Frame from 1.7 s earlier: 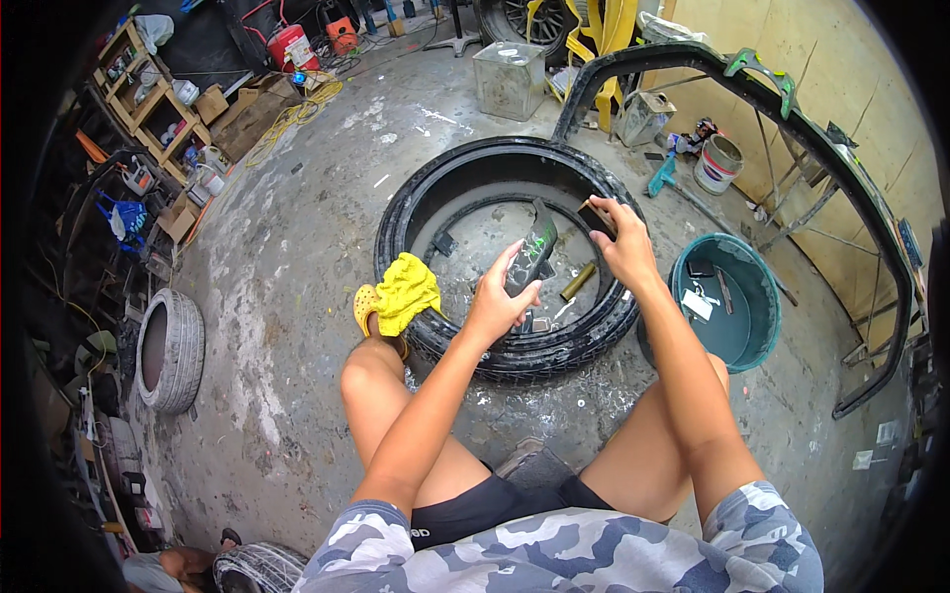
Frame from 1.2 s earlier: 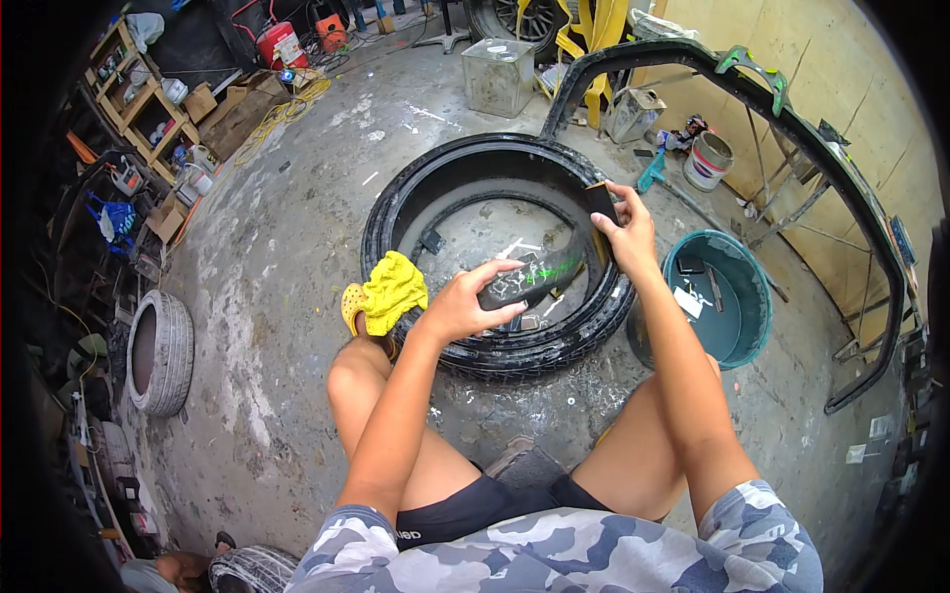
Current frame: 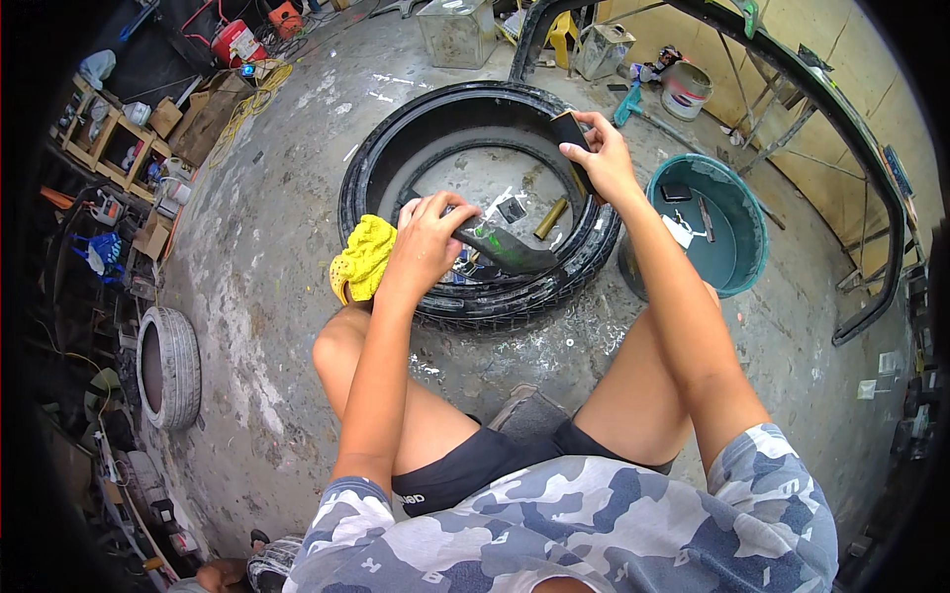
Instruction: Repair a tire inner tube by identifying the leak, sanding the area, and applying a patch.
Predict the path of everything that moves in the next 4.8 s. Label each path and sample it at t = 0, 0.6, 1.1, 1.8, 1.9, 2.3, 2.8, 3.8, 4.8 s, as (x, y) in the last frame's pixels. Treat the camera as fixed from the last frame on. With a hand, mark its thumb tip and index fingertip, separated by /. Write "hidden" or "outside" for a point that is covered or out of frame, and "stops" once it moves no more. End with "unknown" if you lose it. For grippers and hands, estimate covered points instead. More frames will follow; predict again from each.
curved black plastic part with green markings: (497, 245) (515, 249) (544, 278) (533, 277) (529, 280) (519, 256) (484, 249) (473, 276) (469, 281)
black and orange sanding block: (573, 145) (576, 154) (585, 165) (578, 164) (573, 163) (570, 164) (566, 172) stops
left hand: (452, 240)/(475, 210) (506, 200)/(531, 195) (563, 244)/(579, 242) (562, 259)/(541, 254) (555, 273)/(536, 267) (527, 277)/(518, 271) (529, 299)/(491, 253) (470, 258)/(466, 286) (456, 262)/(469, 291)
right hand: (562, 149)/(570, 117) (575, 170)/(573, 137) (585, 181)/(579, 146) (580, 182)/(575, 149) (579, 183)/(574, 151) (572, 182)/(564, 149) (565, 188)/(559, 155) (570, 191)/(560, 158) (565, 196)/(554, 164)

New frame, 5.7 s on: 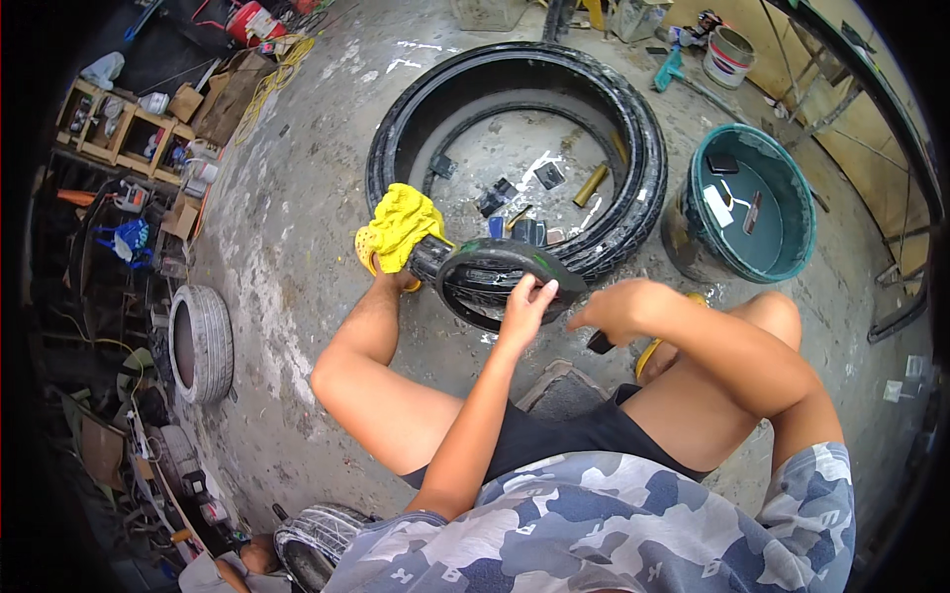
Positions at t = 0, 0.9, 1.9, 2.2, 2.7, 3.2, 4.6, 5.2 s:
curved black plastic part with green markings: (509, 267) (547, 277) (522, 276) (510, 275) (525, 276) (522, 275) (517, 282) (523, 284)
black and orange sanding block: (603, 339) (554, 323) (545, 328) stops
small scrap of clear tape: hidden hidden (613, 183) (519, 228) (519, 251) hidden (494, 259) (509, 274)
left hand: (554, 285)/(552, 281) (564, 272)/(552, 270) (603, 203)/(612, 186) (498, 239)/(518, 225) (506, 255)/(512, 247) (509, 253)/(511, 247) (483, 262)/(486, 254) (493, 281)/(500, 267)
right hand: (615, 334)/(577, 325) (570, 330)/(548, 306) (566, 331)/(535, 312) (570, 330)/(542, 313) (572, 332)/(543, 312) (571, 332)/(542, 311) (566, 332)/(550, 319) (564, 330)/(540, 317)

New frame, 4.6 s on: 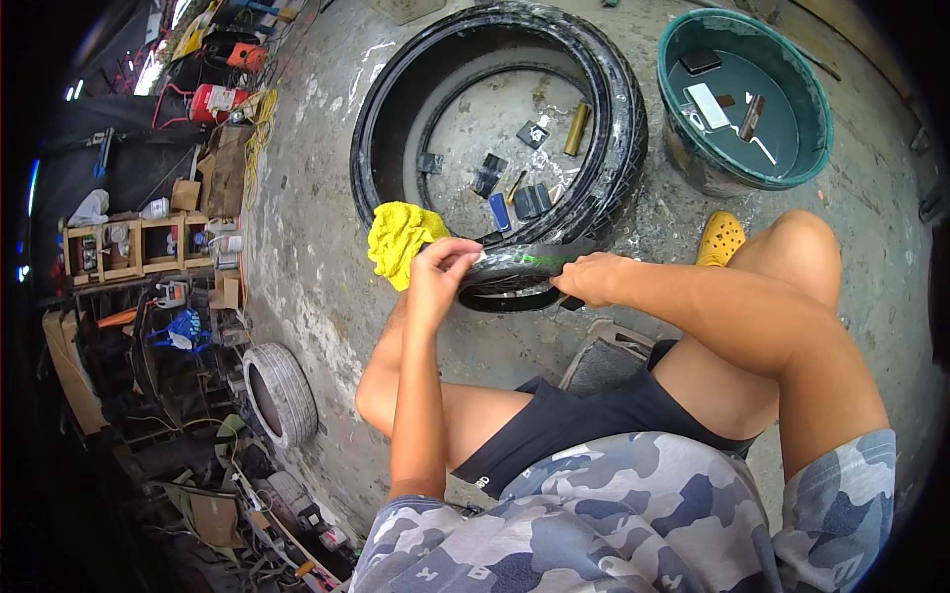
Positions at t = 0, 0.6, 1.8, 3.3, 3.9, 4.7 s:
curved black plastic part with green markings: (520, 262) (526, 263) (549, 284) (515, 263) stops
small scrap of clear tape: (478, 255) (497, 265) (618, 115) stops
left hand: (476, 256)/(477, 248) (490, 273)/(492, 258) (605, 119)/(594, 115) (488, 311)/(467, 265) (464, 288)/(463, 264) (454, 282)/(455, 273)

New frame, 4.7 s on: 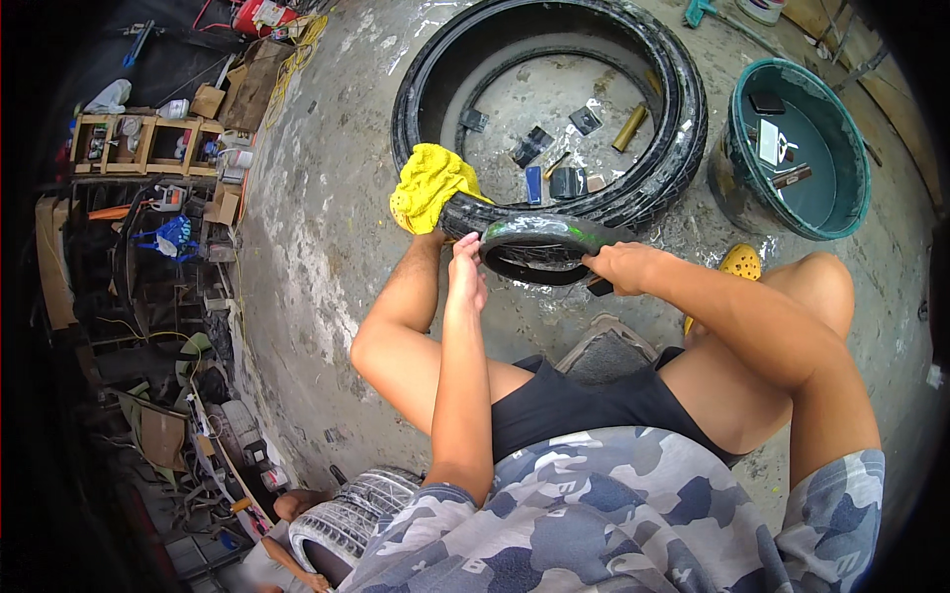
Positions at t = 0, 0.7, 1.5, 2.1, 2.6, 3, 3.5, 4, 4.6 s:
black and orange sanding block: (601, 286) (602, 285) (609, 285) (804, 171) (817, 156) (629, 200) (578, 205) (599, 243) (559, 201)
left hand: (476, 240)/(479, 231) (495, 250)/(484, 229) (499, 226)/(493, 207) (517, 242)/(507, 221) (516, 232)/(508, 215) (523, 226)/(514, 211) (526, 230)/(516, 215) (528, 237)/(520, 220) (530, 236)/(523, 220)
right hand: (621, 282)/(590, 264) (621, 281)/(591, 265) (631, 295)/(603, 272) (788, 156)/(794, 142) (798, 140)/(807, 126) (613, 186)/(624, 155) (582, 215)/(576, 183) (593, 235)/(590, 205) (569, 211)/(562, 182)

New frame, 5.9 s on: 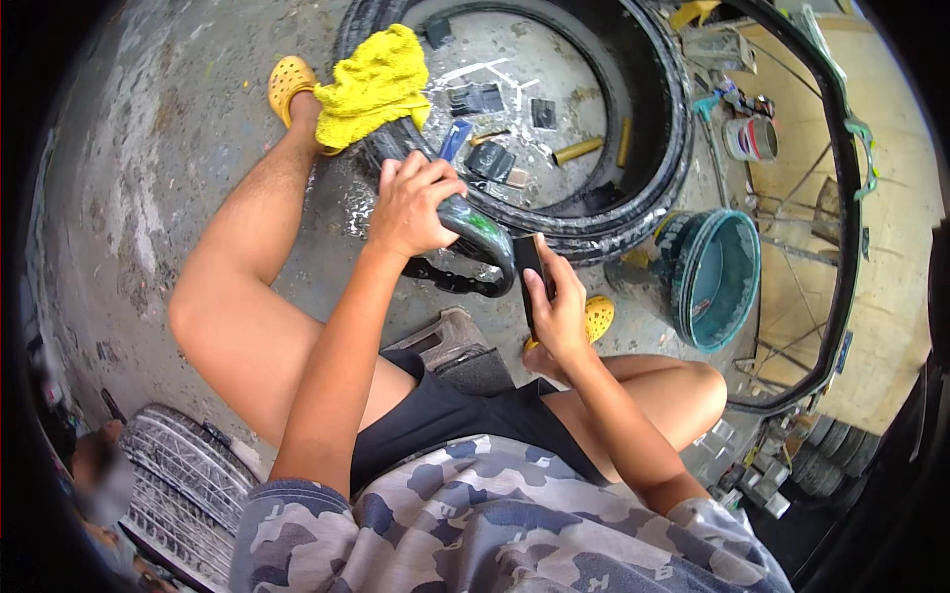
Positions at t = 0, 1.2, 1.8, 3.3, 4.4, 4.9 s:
curved black plastic part with green markings: (475, 230) (480, 219) (472, 219) (484, 212) (474, 229) (481, 228)
black and orange sanding block: (528, 273) (524, 234) (513, 248) (576, 240) (524, 250) (523, 256)
left hand: (454, 218)/(460, 195) (473, 217)/(474, 155) (472, 217)/(473, 139) (451, 200)/(455, 179) (461, 225)/(452, 200) (466, 225)/(457, 200)
right hand: (527, 257)/(536, 221) (515, 233)/(513, 196) (508, 238)/(500, 198) (571, 221)/(589, 194) (526, 251)/(548, 219) (522, 242)/(541, 206)

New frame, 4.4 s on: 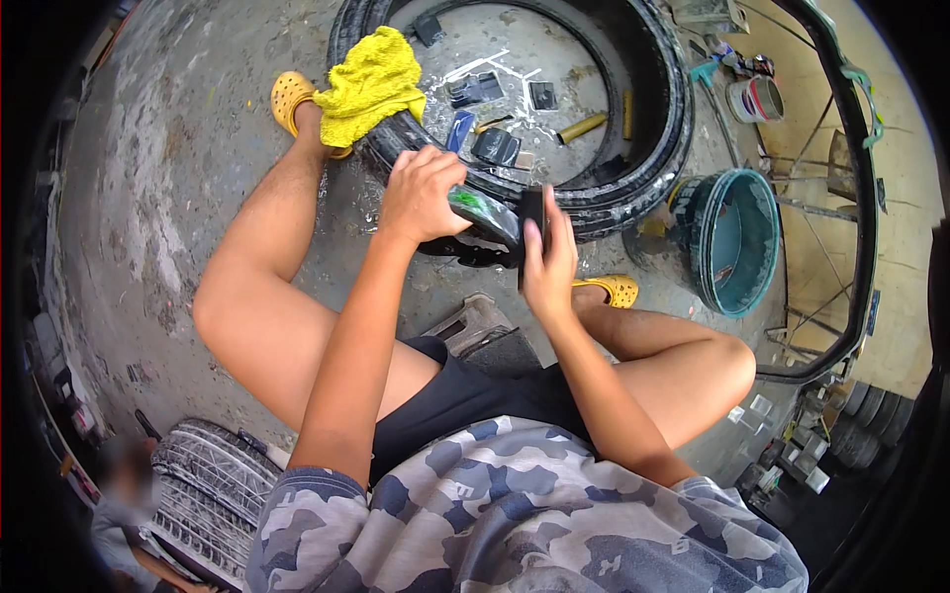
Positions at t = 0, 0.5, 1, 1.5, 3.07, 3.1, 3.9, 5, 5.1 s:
black and orange sanding block: (531, 227) (531, 232) (516, 183) (541, 248) (527, 186) (526, 181) (531, 213) (543, 244) (541, 238)
right hand: (534, 228)/(551, 194) (528, 219)/(542, 181) (518, 197)/(525, 156) (536, 235)/(538, 191) (534, 214)/(544, 178) (532, 209)/(541, 173) (530, 209)/(531, 173) (536, 223)/(545, 188) (533, 217)/(544, 185)

